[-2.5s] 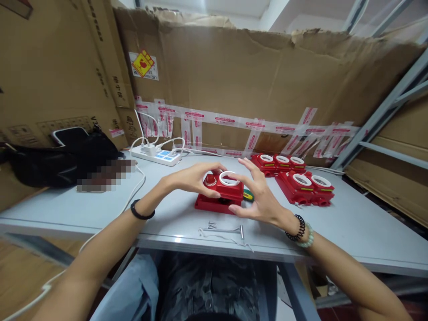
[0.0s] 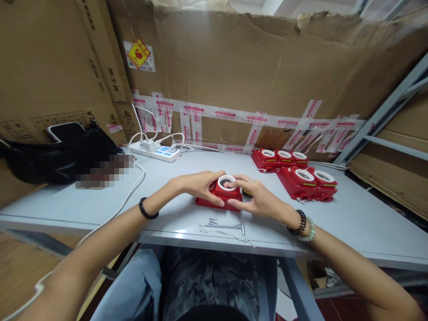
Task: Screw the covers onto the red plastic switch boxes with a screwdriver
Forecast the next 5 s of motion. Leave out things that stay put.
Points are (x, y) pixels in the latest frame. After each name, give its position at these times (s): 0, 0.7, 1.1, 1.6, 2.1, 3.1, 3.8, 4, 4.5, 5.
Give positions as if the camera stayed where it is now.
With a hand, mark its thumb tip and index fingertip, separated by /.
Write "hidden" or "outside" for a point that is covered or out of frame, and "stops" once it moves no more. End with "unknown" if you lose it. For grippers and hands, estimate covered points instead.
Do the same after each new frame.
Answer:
green and yellow screwdriver: (248, 191) (248, 191) (248, 191) (248, 191) (257, 195) (253, 192) (265, 176) (274, 166) (265, 162) (263, 164)
small metal screw: hidden hidden hidden hidden hidden hidden (235, 202) (239, 186) stops
left hand: (225, 207)/(226, 186) (225, 208)/(222, 186) (229, 209)/(235, 178) (229, 209)/(224, 185) (229, 209)/(224, 186) (229, 209)/(224, 186) (229, 208)/(225, 183) stops
right hand: (231, 203)/(224, 186) (230, 203)/(223, 187) (230, 204)/(224, 185) (244, 187)/(242, 168) (252, 199)/(252, 191) (245, 180)/(256, 178) (264, 163)/(274, 163) (277, 150)/(287, 154) (267, 148)/(277, 152) (263, 152)/(273, 154)

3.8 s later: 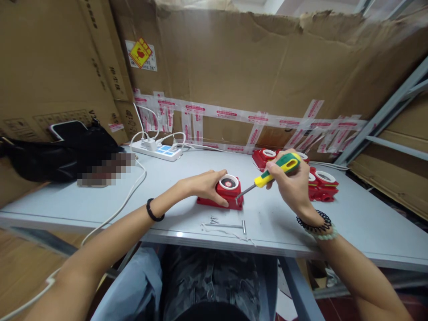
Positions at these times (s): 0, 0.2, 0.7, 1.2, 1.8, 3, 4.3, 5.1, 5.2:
green and yellow screwdriver: (267, 176) (276, 165) (267, 162) (265, 163) (262, 163) (245, 157) stops
small metal screw: (237, 202) (241, 186) (240, 181) (239, 183) (240, 183) hidden hidden hidden hidden
right hand: (266, 162)/(276, 163) (279, 150)/(289, 153) (268, 148)/(279, 152) (265, 151)/(275, 154) (263, 151)/(273, 146) (244, 143)/(237, 129) (239, 138)/(246, 145) (238, 143)/(246, 137) (240, 145)/(240, 132)

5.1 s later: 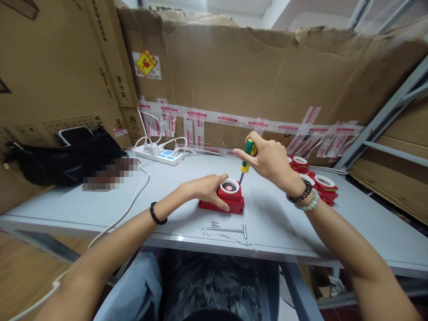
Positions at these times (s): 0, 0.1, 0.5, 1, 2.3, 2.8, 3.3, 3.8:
right hand: (239, 149)/(247, 143) (241, 150)/(241, 138) (245, 147)/(243, 143) (244, 149)/(238, 143) (242, 153)/(243, 148) (243, 152)/(237, 141) (242, 148)/(252, 149) (246, 161)/(242, 155)

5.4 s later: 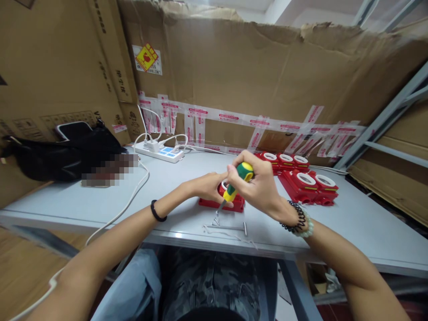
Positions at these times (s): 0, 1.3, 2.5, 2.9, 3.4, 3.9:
green and yellow screwdriver: (232, 189) (271, 176) (263, 179) (249, 174) stops
small metal screw: (217, 218) (243, 197) (242, 200) hidden hidden hidden
right hand: (229, 168)/(235, 174) (278, 151)/(282, 160) (258, 160)/(266, 164) (246, 161)/(243, 151) (246, 160)/(247, 151) (246, 164)/(244, 149)

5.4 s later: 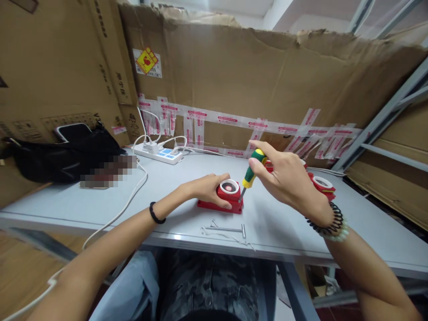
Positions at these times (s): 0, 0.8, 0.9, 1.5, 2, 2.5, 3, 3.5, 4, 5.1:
red switch box cover with white ring: (225, 192) (225, 191) (225, 191) (224, 191) (224, 191) (224, 191) (225, 192) (224, 191) (224, 185) (228, 184)
red switch box base: (220, 206) (220, 205) (220, 205) (219, 206) (220, 206) (220, 206) (220, 206) (220, 206) (219, 199) (228, 200)
green and yellow screwdriver: (250, 175) (249, 175) (249, 176) (250, 174) (250, 174) (250, 175) (249, 176) (249, 179) (246, 168) (234, 150)
left hand: (232, 209)/(227, 188) (230, 209)/(227, 188) (231, 209)/(227, 188) (230, 209)/(226, 188) (231, 209)/(226, 188) (231, 209)/(227, 188) (230, 210)/(227, 188) (230, 209)/(229, 187) (233, 199)/(229, 176) (225, 203)/(230, 163)
right hand: (250, 160)/(247, 150) (248, 163)/(243, 151) (247, 168)/(239, 153) (246, 158)/(250, 155) (245, 156)/(252, 156) (246, 157)/(253, 159) (244, 168)/(251, 165) (243, 174)/(242, 164) (239, 152)/(247, 153) (227, 139)/(230, 139)

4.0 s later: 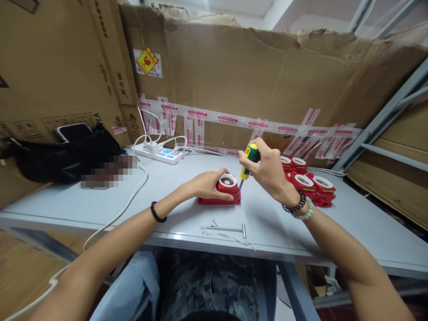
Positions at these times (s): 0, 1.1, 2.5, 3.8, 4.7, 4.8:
red switch box base: (219, 200) (229, 200) (218, 201) stops
green and yellow screwdriver: (246, 169) (235, 150) (229, 194) (265, 163) (256, 162) (255, 162)
small metal screw: hidden hidden (210, 221) (240, 184) stops
left hand: (233, 199)/(229, 176) (225, 203)/(230, 163) (226, 199)/(226, 188) (229, 201)/(233, 186) stops
right hand: (240, 152)/(248, 153) (227, 139)/(230, 139) (226, 180)/(232, 178) (269, 145)/(275, 148) (255, 146)/(259, 148) (253, 146)/(256, 147)

